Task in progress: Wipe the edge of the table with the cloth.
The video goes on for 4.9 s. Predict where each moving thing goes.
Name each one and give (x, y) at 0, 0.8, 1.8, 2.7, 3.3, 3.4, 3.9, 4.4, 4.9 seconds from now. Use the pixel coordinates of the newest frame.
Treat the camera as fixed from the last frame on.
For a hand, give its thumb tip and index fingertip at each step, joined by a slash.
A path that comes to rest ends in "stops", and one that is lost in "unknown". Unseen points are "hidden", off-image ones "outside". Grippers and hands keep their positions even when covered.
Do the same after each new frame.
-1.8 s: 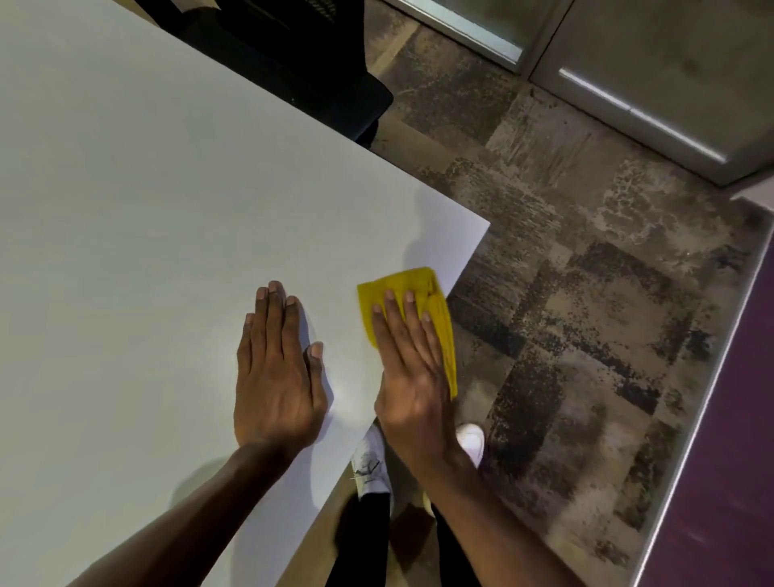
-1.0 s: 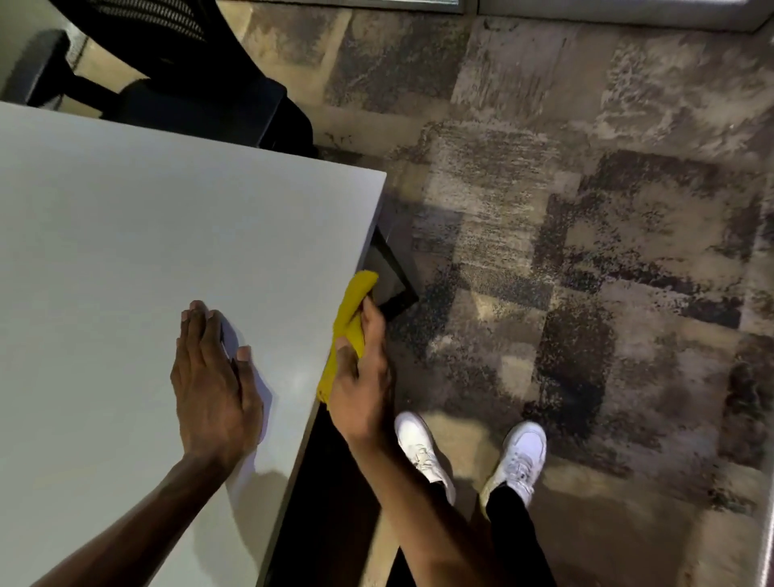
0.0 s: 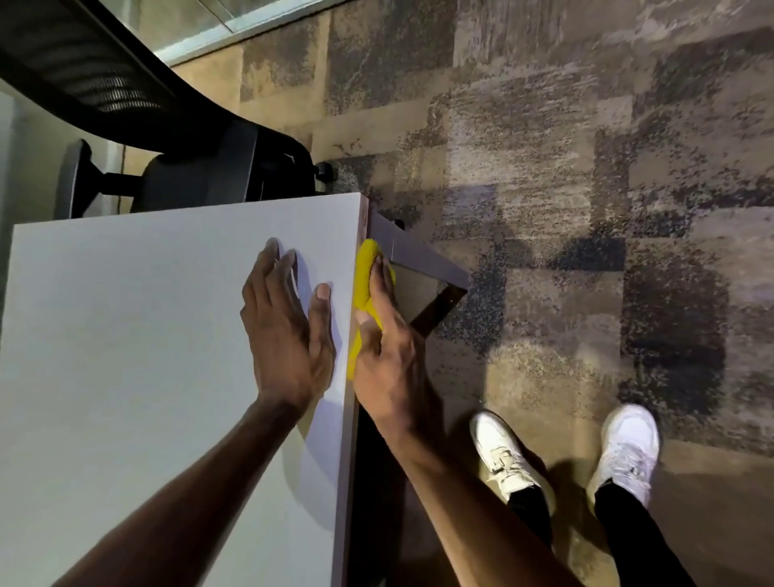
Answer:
yellow cleaning cloth: (366, 299) (369, 289) (369, 249) (373, 245) (368, 270) (368, 305) (366, 282) (374, 259) (431, 176)
right hand: (364, 310)/(380, 263) (377, 319)/(377, 267) (375, 280)/(378, 222) (380, 274)/(378, 220) (377, 317)/(373, 251) (384, 344)/(371, 278) (380, 293)/(377, 243) (379, 244)/(374, 211) (434, 168)/(404, 145)

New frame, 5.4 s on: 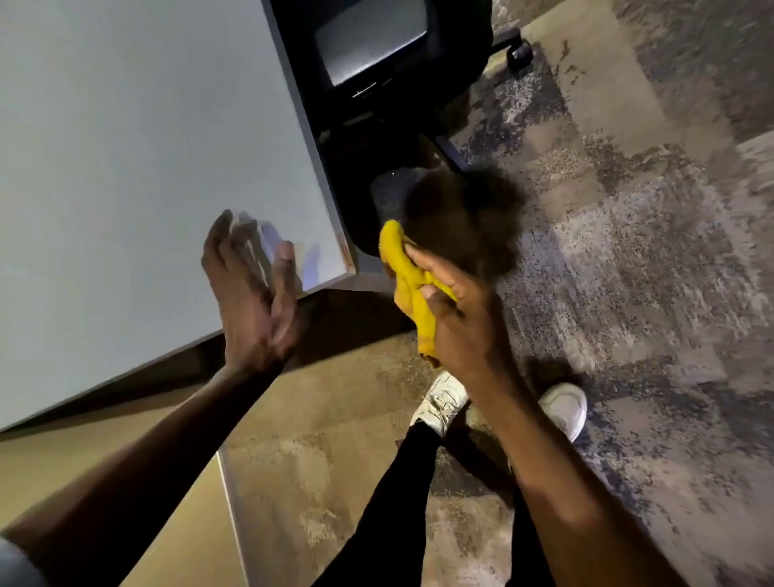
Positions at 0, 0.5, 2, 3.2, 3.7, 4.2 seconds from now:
yellow cleaning cloth: (414, 288) (369, 290) (357, 261) (350, 255) (319, 174) (346, 262)
left hand: (286, 245)/(248, 216) (263, 239)/(229, 226) stops
right hand: (431, 294)/(411, 249) (386, 313)/(362, 265) (373, 282)/(351, 236) (373, 322)/(336, 260) (348, 193)/(311, 138) (371, 318)/(337, 237)

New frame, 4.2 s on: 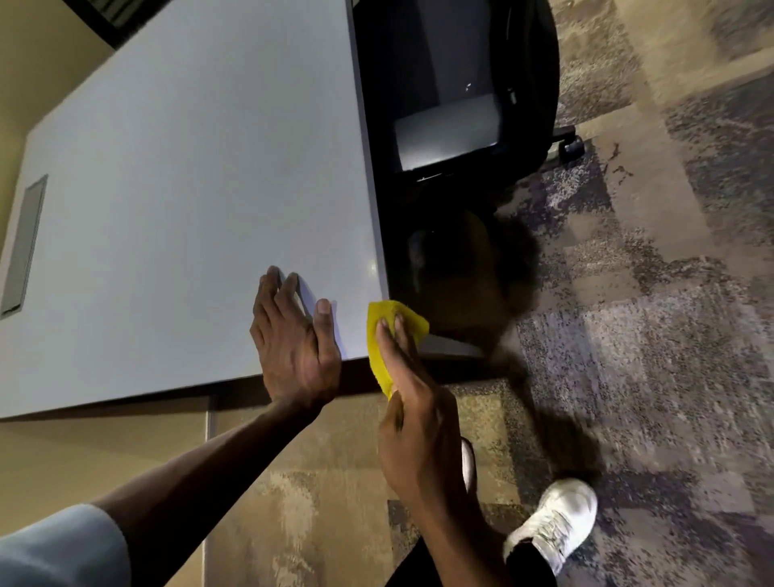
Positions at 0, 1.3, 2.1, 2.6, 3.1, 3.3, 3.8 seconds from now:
yellow cleaning cloth: (391, 341) (389, 357) (370, 360) (284, 375) (206, 395) (195, 419) (139, 512)
left hand: (317, 300)/(286, 277) (318, 298)/(285, 275) (233, 332)/(204, 281) (173, 325)/(173, 297) (172, 325)/(178, 298) (175, 324)/(179, 299) (181, 356)/(180, 321)
right hand: (403, 398)/(387, 319) (402, 413)/(386, 328) (371, 373)/(407, 327) (259, 401)/(310, 364) (183, 430)/(208, 381) (196, 440)/(206, 385) (146, 517)/(167, 468)

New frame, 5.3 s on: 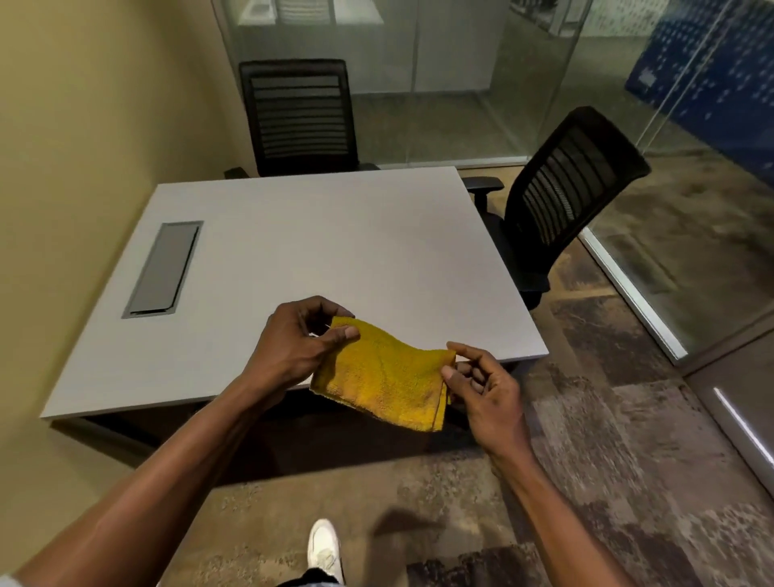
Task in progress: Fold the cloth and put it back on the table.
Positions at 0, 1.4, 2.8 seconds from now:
yellow cleaning cloth: (383, 376) (267, 272) (220, 261)
left hand: (358, 326)/(351, 320) (239, 286)/(226, 246) (204, 276)/(200, 258)
right hand: (444, 371)/(449, 346) (299, 256)/(304, 252) (242, 268)/(244, 252)

